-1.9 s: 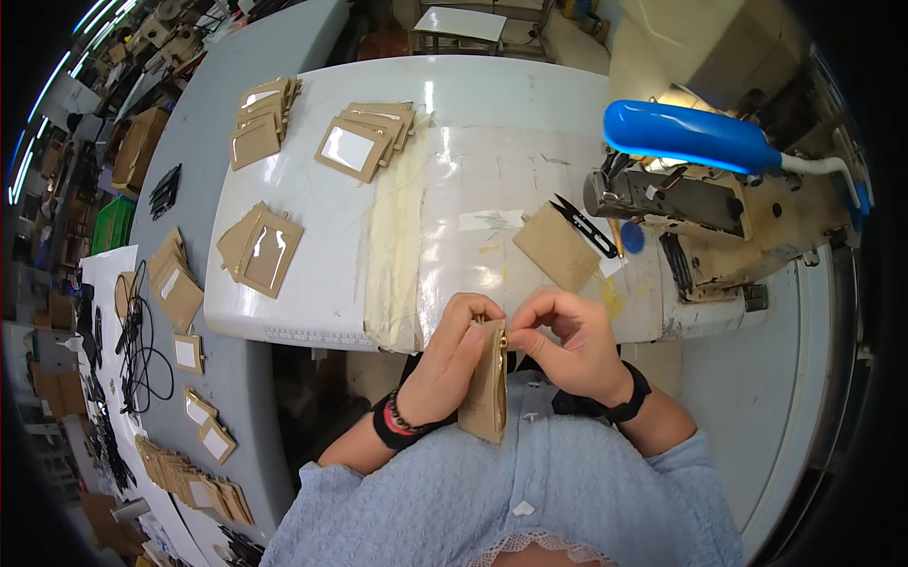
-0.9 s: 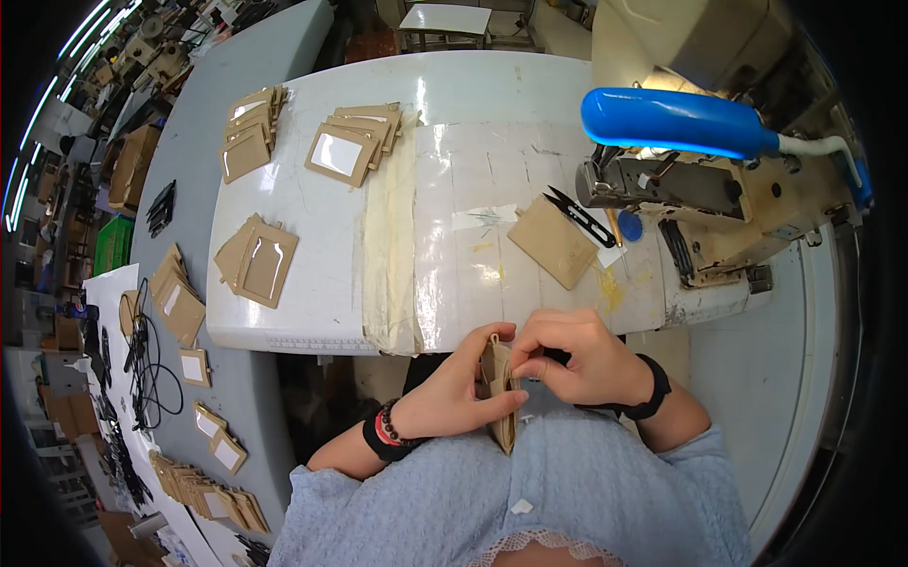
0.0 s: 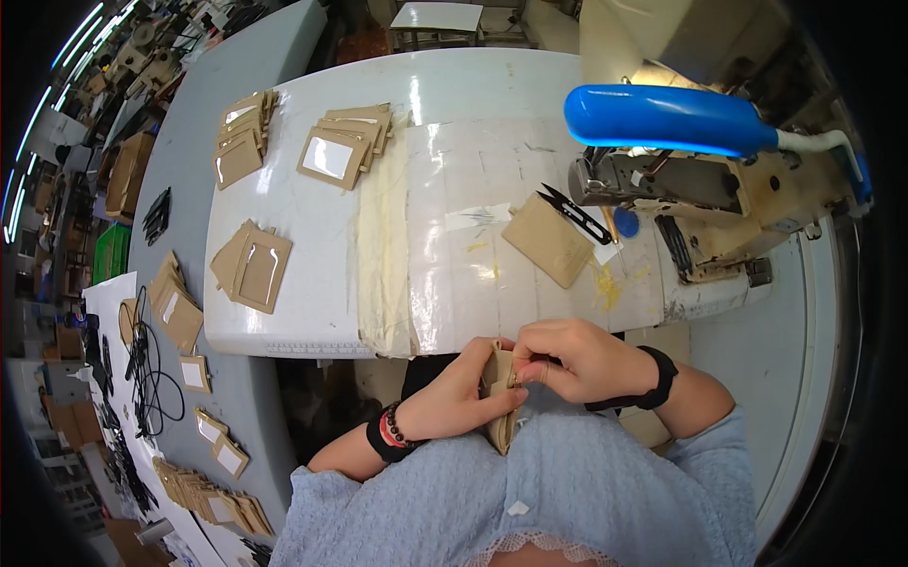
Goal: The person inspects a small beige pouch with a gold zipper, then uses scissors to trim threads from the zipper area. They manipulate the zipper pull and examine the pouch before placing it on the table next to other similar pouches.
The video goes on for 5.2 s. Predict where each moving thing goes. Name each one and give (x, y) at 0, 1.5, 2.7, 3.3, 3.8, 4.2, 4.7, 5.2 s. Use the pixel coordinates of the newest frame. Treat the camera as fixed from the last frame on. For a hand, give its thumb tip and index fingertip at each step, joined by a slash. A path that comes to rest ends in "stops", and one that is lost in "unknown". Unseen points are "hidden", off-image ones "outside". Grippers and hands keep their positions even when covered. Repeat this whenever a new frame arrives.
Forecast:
beige pouch with gold zipper and clear window: (499, 388) (510, 334) (477, 306) (481, 315) (483, 302) (481, 304) (471, 310) (466, 302)
left hand: (521, 395)/(510, 353) (523, 371)/(495, 290) (472, 301)/(463, 284) (464, 300)/(457, 289) (470, 298)/(451, 288) (475, 301)/(451, 287) (465, 292)/(449, 281) (455, 285)/(447, 276)
right hand: (524, 375)/(529, 368) (534, 324)/(539, 329) (519, 330)/(510, 322) (515, 328)/(508, 321) (531, 304)/(512, 300) (520, 307)/(501, 303) (491, 306)/(489, 306) (485, 307)/(481, 308)

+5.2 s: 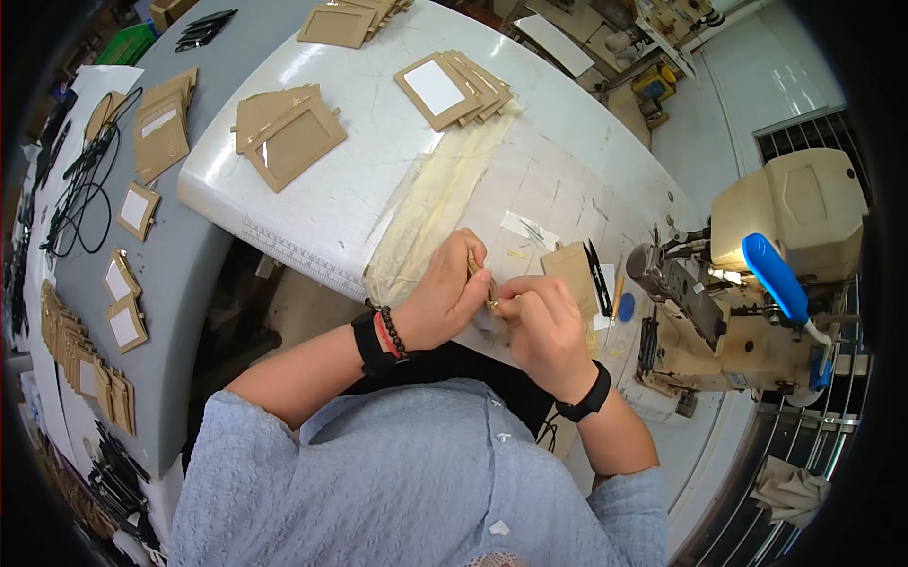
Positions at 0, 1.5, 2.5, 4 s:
beige pouch with gold zipper and clear window: (490, 298) (487, 284) (511, 278) (500, 280)
left hand: (483, 277)/(480, 264) (483, 325)/(491, 273) (464, 312)/(489, 295) (472, 328)/(481, 321)
right hand: (508, 312)/(510, 311) (500, 291)/(508, 285) (536, 272)/(547, 277) (533, 278)/(544, 278)

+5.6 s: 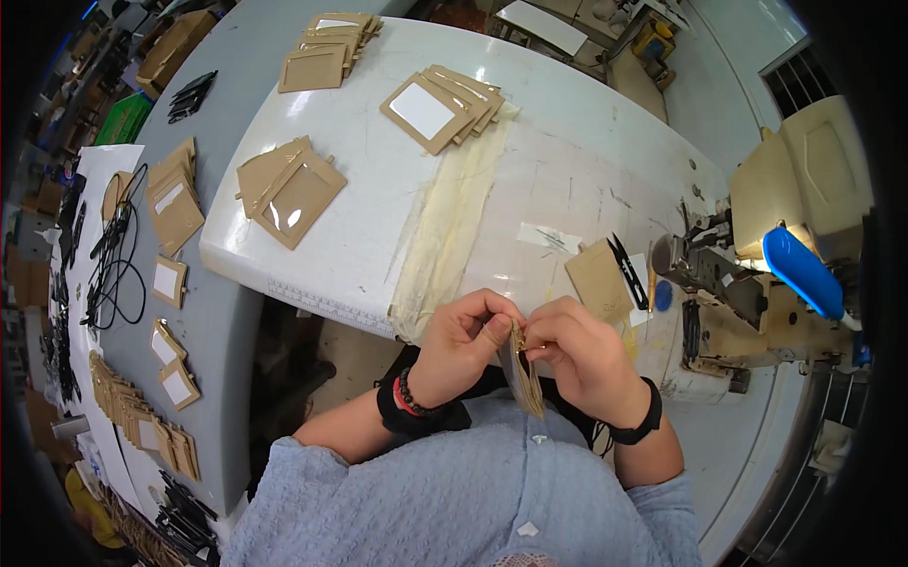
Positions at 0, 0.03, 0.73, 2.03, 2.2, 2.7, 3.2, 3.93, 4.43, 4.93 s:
beige pouch with gold zipper and clear window: (521, 369) (521, 368) (518, 374) (512, 327) (504, 323) (497, 319) stops
left hand: (510, 317)/(518, 324) (509, 316)/(518, 322) (508, 323)/(521, 327) (491, 302)/(507, 284) (490, 317)/(504, 278) (482, 314)/(499, 282) (480, 312)/(500, 296) (481, 310)/(498, 287) (482, 309)/(498, 293) (482, 309)/(493, 292)
right hand: (535, 353)/(533, 339) (536, 351)/(534, 337) (525, 346)/(535, 345) (509, 339)/(518, 324) (509, 339)/(513, 325) stops

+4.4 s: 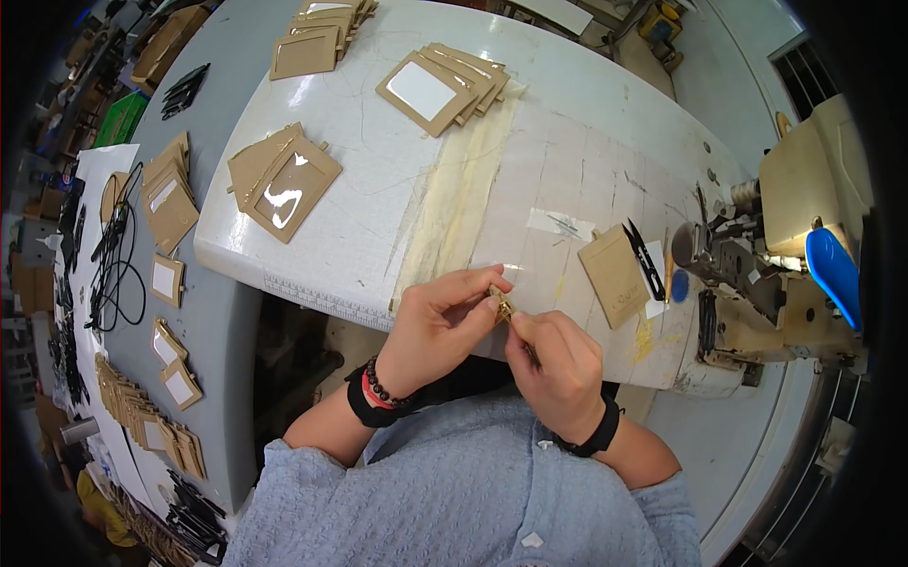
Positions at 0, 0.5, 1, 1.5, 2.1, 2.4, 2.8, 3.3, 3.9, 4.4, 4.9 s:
beige pouch with gold zipper and clear window: (506, 313) (499, 316) (507, 316) (505, 322) (506, 375) (510, 404) (523, 393) (536, 348) (541, 352) (544, 364) (545, 359)
left hand: (489, 302)/(506, 285) (489, 303)/(500, 284) (486, 299)/(504, 277) (507, 310)/(517, 299) (510, 340)/(512, 330) (517, 353)/(529, 339) (517, 332)/(523, 327) (501, 300)/(509, 302) (487, 300)/(518, 317) (509, 344)/(523, 313) (506, 326)/(525, 306)

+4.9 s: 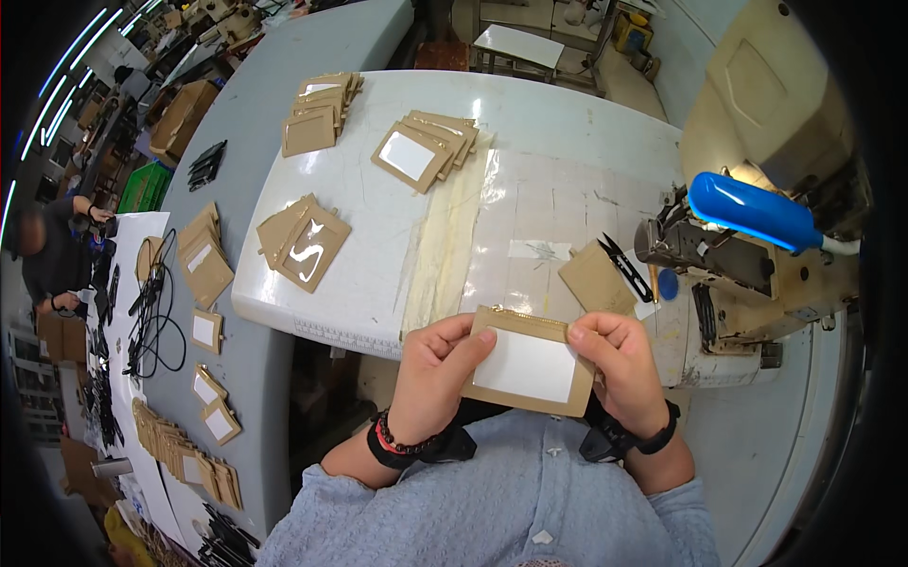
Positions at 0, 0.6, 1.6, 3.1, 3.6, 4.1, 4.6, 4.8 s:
beige pouch with gold zipper and clear window: (528, 363) (473, 325) (495, 321) (493, 305) (497, 311) (498, 319) stops
left hand: (487, 337)/(506, 320) (461, 271)/(485, 267) (460, 318)/(452, 294) (467, 292)/(462, 262) (470, 291)/(465, 263) (482, 296)/(472, 260) stops
right hand: (573, 332)/(562, 340) (524, 364)/(524, 332) (534, 325)/(547, 320) (494, 281)/(495, 282) (495, 278)/(492, 287) (494, 275)/(487, 281) (493, 276)/(492, 289) (498, 275)/(495, 277)

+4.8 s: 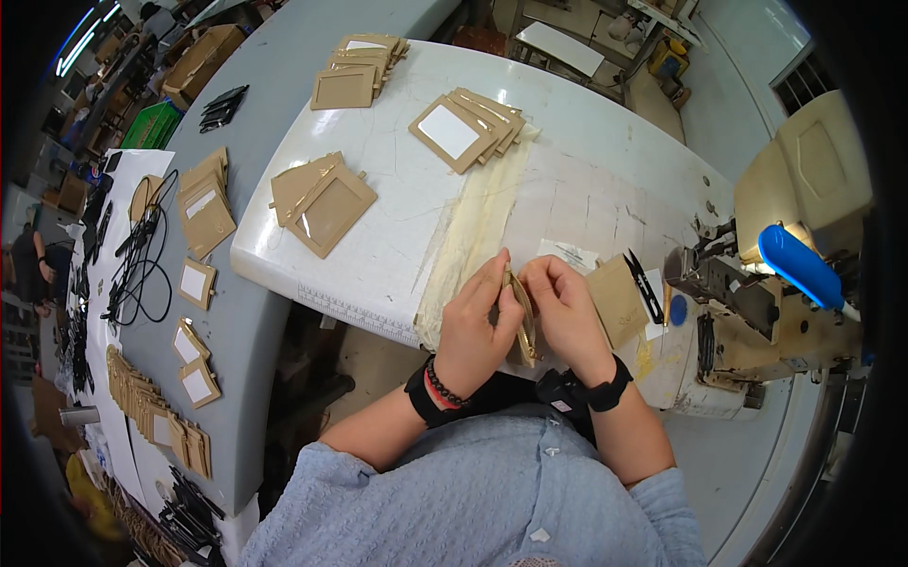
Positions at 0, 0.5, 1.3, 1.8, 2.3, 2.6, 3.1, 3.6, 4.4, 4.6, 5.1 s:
beige pouch with gold zipper and clear window: (521, 319) (507, 336) (519, 364) (567, 317) (592, 321) (598, 328) (602, 335) (618, 326) (600, 324) (599, 325) (610, 333)
left hand: (503, 292)/(502, 252) (482, 308)/(487, 254) (500, 323)/(516, 270) (522, 327)/(523, 281) (550, 323)/(548, 268) (559, 323)/(556, 268) (563, 322)/(561, 268) (583, 368)/(582, 334) (569, 349)/(570, 343) (569, 351)/(567, 347) (580, 358)/(573, 356)
right hand: (526, 272)/(521, 274) (525, 314)/(518, 295) (554, 335)/(536, 336) (611, 321)/(597, 312) (628, 336)/(615, 326) (632, 347)/(618, 334) (629, 365)/(622, 340) (648, 351)/(635, 335) outside outside (682, 351)/(677, 324)

